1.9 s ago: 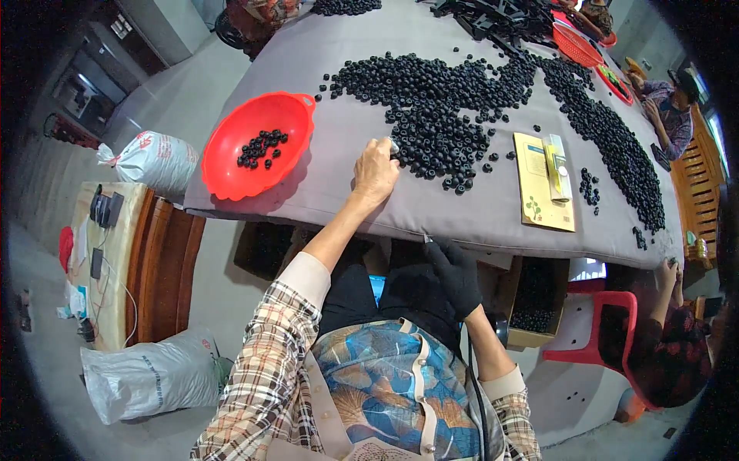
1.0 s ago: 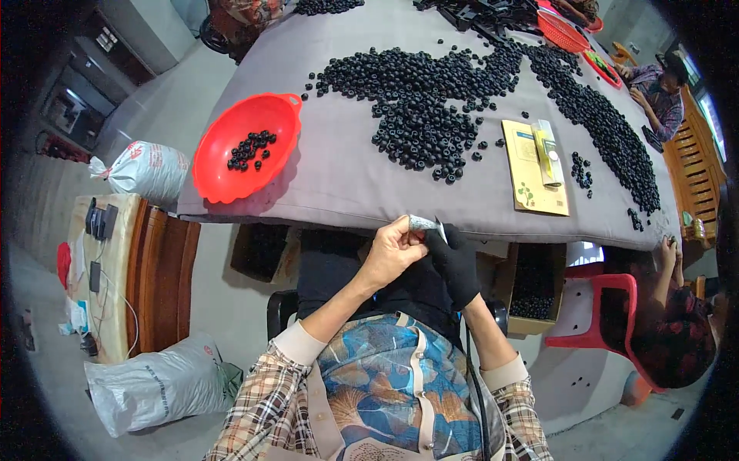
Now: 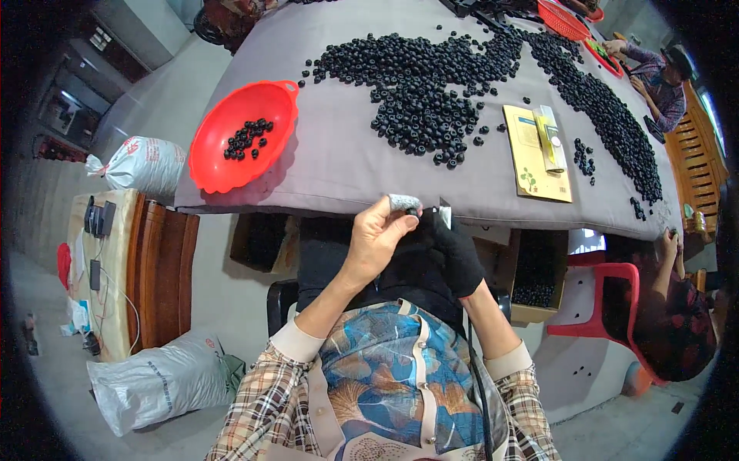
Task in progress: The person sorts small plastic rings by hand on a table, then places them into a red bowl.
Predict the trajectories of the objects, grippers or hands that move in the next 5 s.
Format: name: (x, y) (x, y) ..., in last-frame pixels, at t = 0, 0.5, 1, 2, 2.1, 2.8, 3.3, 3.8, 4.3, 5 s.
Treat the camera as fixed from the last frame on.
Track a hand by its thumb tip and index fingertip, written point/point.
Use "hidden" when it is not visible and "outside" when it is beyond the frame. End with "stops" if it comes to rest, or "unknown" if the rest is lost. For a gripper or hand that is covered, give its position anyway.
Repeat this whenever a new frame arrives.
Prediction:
small metal trimming knife: (445, 216) (431, 216) (422, 224) (420, 225) (421, 226) (421, 225) (418, 229) (416, 227) (416, 222) (457, 200)
left hand: (417, 221)/(419, 210) (412, 218)/(415, 204) (405, 218)/(412, 208) (410, 225)/(416, 212) (411, 226)/(418, 214) (412, 230)/(420, 218) (408, 223)/(415, 213) (405, 228)/(413, 219) (247, 126)/(245, 116) (453, 171)/(447, 159)
right hand: (433, 218)/(423, 219) (420, 247)/(424, 222) (420, 254)/(420, 225) (418, 246)/(416, 224) (418, 247)/(416, 223) (418, 250)/(415, 225) (418, 249)/(415, 226) (416, 251)/(415, 227) (420, 237)/(419, 224) (456, 216)/(455, 205)

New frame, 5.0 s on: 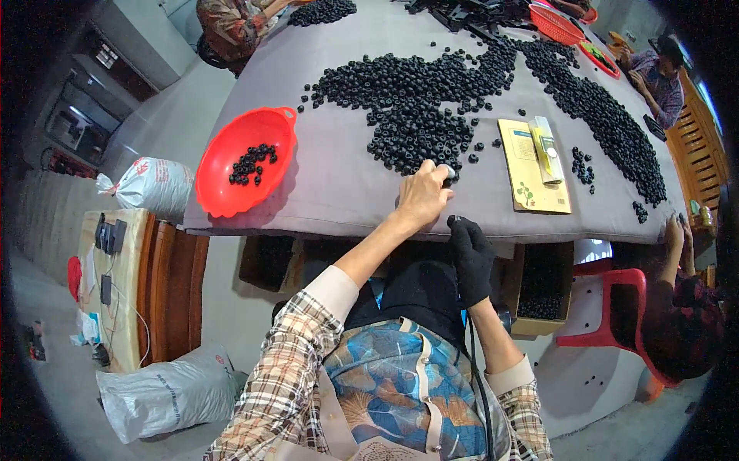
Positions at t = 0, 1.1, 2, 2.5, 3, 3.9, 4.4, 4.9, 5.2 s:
small metal trimming knife: (453, 219) (447, 219) (445, 220) (438, 224) (436, 224) (422, 240) stops
small black plastic ring: hidden hidden (426, 217) (428, 238) (423, 235) (413, 231) stops
left hand: (450, 190)/(443, 178) (422, 178)/(414, 167) (426, 222)/(431, 212) (430, 242)/(434, 239) (428, 244)/(434, 244) (411, 233)/(419, 230) (412, 233)/(420, 230) (412, 236)/(422, 230) (411, 240)/(421, 234)
right hand: (452, 235)/(451, 223) (447, 230)/(444, 225) (444, 230)/(438, 228) (436, 236)/(429, 239) (433, 243)/(428, 240) (422, 260)/(420, 241) (425, 254)/(422, 238) (423, 256)/(421, 239) (420, 267)/(417, 244)

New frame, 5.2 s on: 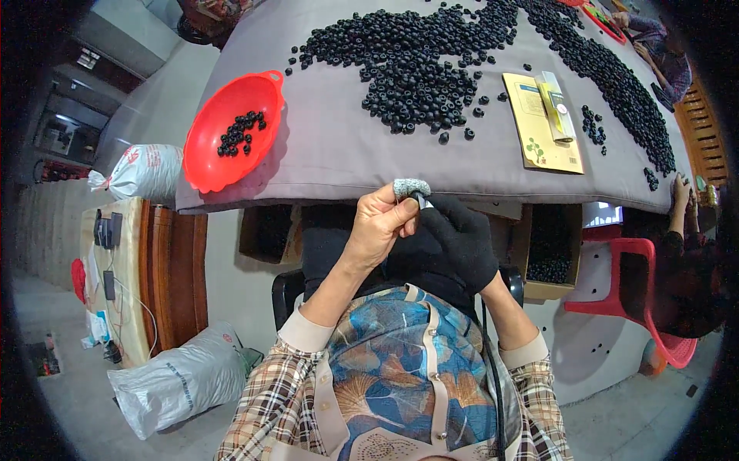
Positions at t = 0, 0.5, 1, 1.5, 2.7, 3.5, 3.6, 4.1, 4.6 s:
small metal trimming knife: (425, 202) (421, 203) (425, 197) (421, 205) (436, 188) (461, 188) (461, 191) (454, 191) (446, 192)
small black plastic ring: (443, 138) (443, 138) (443, 138) (443, 138) (443, 138) (434, 152) (433, 165) (443, 189) (427, 186)
left hand: (415, 200)/(425, 193) (414, 203)/(424, 193) (413, 200)/(423, 193) (408, 201)/(417, 189) (381, 144)/(383, 134) (436, 159)/(439, 155) (435, 171)/(438, 166) (444, 197)/(447, 188) (425, 191)/(430, 184)
right hand: (426, 230)/(421, 204) (421, 238)/(419, 209) (426, 220)/(423, 199) (422, 233)/(418, 205) (437, 204)/(435, 191) (448, 191)/(453, 179) (447, 192)/(452, 181) (434, 213)/(436, 195) (437, 208)/(435, 191)

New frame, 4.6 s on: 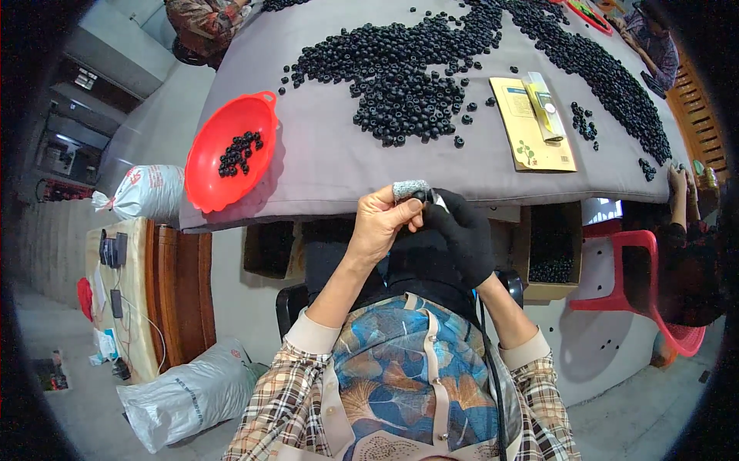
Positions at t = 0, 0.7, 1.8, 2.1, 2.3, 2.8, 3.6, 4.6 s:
small metal trimming knife: (439, 201) (424, 207) (421, 209) (426, 203) (423, 209) (420, 210) (417, 211) hidden
left hand: (418, 201)/(423, 194) (414, 202)/(420, 194) (412, 208)/(422, 199) (416, 208)/(423, 197) (410, 203)/(418, 195) (409, 209)/(417, 198) (240, 149)/(237, 141) (388, 276)/(391, 273)
right hand: (431, 217)/(428, 201) (427, 221)/(423, 200) (425, 231)/(420, 206) (426, 227)/(422, 205) (424, 228)/(419, 205) (421, 229)/(417, 208) (423, 225)/(421, 214) (446, 223)/(446, 223)

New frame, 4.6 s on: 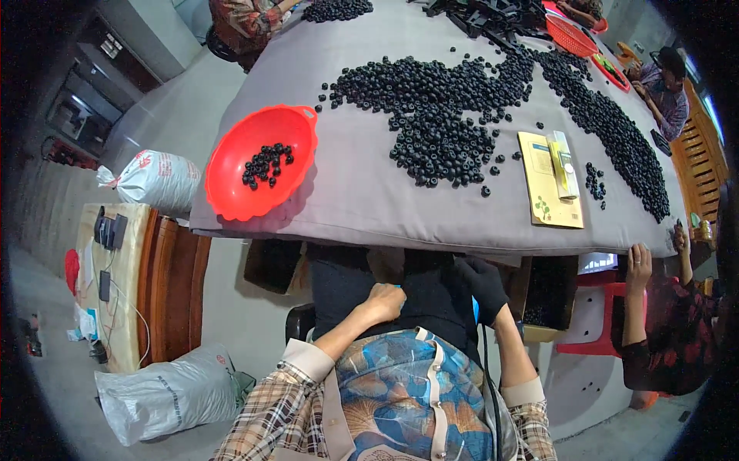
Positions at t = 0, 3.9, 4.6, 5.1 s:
left hand: (393, 306)/(396, 304) (398, 333)/(399, 329) (395, 334)/(392, 330) (419, 295)/(413, 296)
right hand: (459, 264)/(458, 263) (471, 270)/(474, 270) (476, 266)/(480, 266) (477, 269)/(483, 266)

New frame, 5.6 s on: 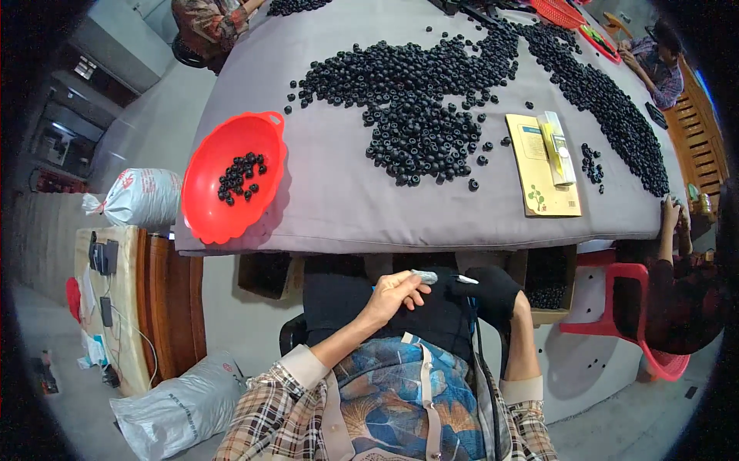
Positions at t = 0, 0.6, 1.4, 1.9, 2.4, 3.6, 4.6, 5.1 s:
small metal trimming knife: (466, 279) (445, 264) (434, 273) (481, 244) (491, 241) (458, 191) (440, 103) (445, 104)
small black plastic ring: (473, 184) (473, 184) (473, 184) (473, 184) hidden hidden (415, 98) hidden
left hand: (419, 275)/(430, 282) (416, 266)/(448, 262) (417, 261)/(449, 269) (445, 254)/(452, 246) (479, 192)/(477, 186) (423, 183)/(430, 180) (408, 96)/(414, 106) (419, 107)/(421, 113)
right hand: (460, 289)/(466, 286) (432, 279)/(436, 261) (424, 278)/(427, 258) (463, 242)/(463, 235) (478, 234)/(474, 238) (449, 195)/(448, 189) (432, 110)/(430, 98) (428, 105)/(429, 96)

